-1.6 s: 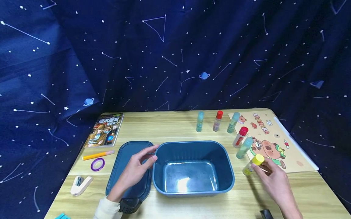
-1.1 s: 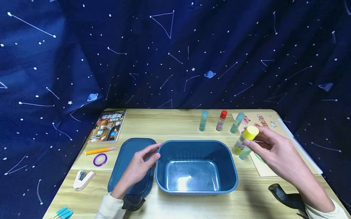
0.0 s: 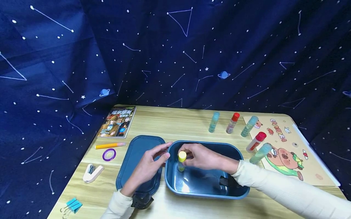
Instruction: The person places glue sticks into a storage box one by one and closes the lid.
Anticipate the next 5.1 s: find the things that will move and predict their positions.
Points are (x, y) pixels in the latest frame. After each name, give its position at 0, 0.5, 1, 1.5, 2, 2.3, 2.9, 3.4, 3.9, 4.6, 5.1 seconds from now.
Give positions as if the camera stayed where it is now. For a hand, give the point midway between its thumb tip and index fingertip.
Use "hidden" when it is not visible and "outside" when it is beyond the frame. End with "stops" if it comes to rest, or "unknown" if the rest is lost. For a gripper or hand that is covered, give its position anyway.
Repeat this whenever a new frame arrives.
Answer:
teal glue stick: (261, 154) (261, 154) (261, 154) (261, 154) (261, 154) (263, 152) (263, 150) (261, 140) (219, 149) (182, 171) (181, 175)
right hand: (183, 162) (182, 160) (188, 159) (243, 146) (276, 151) (266, 152) (269, 148) (264, 136) (221, 144) (184, 171) (182, 177)

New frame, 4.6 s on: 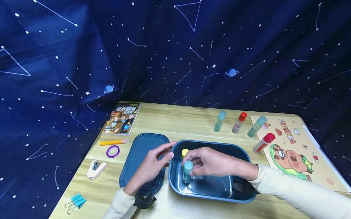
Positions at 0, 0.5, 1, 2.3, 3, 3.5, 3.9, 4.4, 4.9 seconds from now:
crimson-capped glue stick: (264, 143) (264, 143) (264, 143) (264, 143) (263, 142) (270, 129) (243, 137) (205, 154) (198, 158)
right hand: (189, 172) (186, 177) (186, 177) (285, 142) (269, 138) (276, 126) (248, 132) (207, 151) (199, 158)

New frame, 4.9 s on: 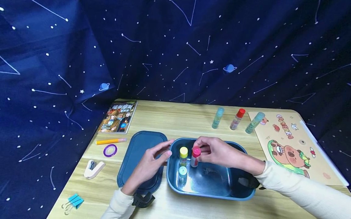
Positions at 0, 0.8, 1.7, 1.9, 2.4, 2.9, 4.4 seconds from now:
teal glue stick: (254, 123) (254, 123) (254, 123) (254, 123) (254, 123) (254, 123) (239, 135)
right hand: (197, 157) (196, 160) (199, 156) (204, 152) (262, 114) (271, 121) (244, 128)

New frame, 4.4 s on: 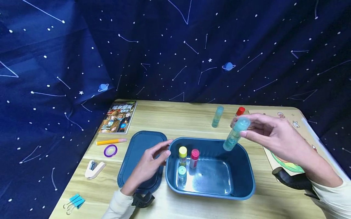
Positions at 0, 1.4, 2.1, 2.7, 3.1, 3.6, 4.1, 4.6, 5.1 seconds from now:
teal glue stick: (236, 134) (195, 173) (195, 175) stops
right hand: (242, 127) (197, 173) (197, 176) (198, 178) (201, 175) (245, 132) (254, 121) (241, 113) (247, 109)

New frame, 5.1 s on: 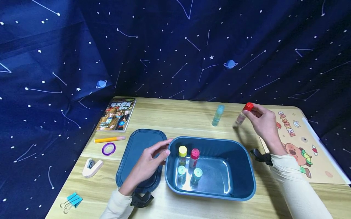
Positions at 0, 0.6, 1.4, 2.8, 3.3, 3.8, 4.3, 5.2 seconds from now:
red-capped glue stick: (244, 114) (242, 131) (220, 160) (216, 160) stops
right hand: (249, 108) (246, 126) (221, 159) (216, 161) (222, 158) (252, 130) (235, 117) (227, 114)

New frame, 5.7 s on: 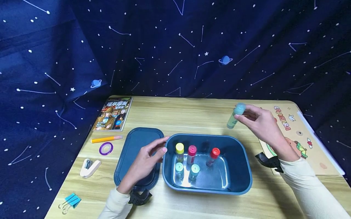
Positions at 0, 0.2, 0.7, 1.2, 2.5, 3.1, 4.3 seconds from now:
teal glue stick: (236, 116) (245, 120) (228, 163) (216, 173) (213, 175) stops
left hand: (169, 143) (169, 143) (170, 143) (169, 143) (169, 143) (169, 143) (122, 153)
right hand: (238, 114) (247, 118) (230, 164) (217, 175) (225, 167) (248, 151) (246, 151)

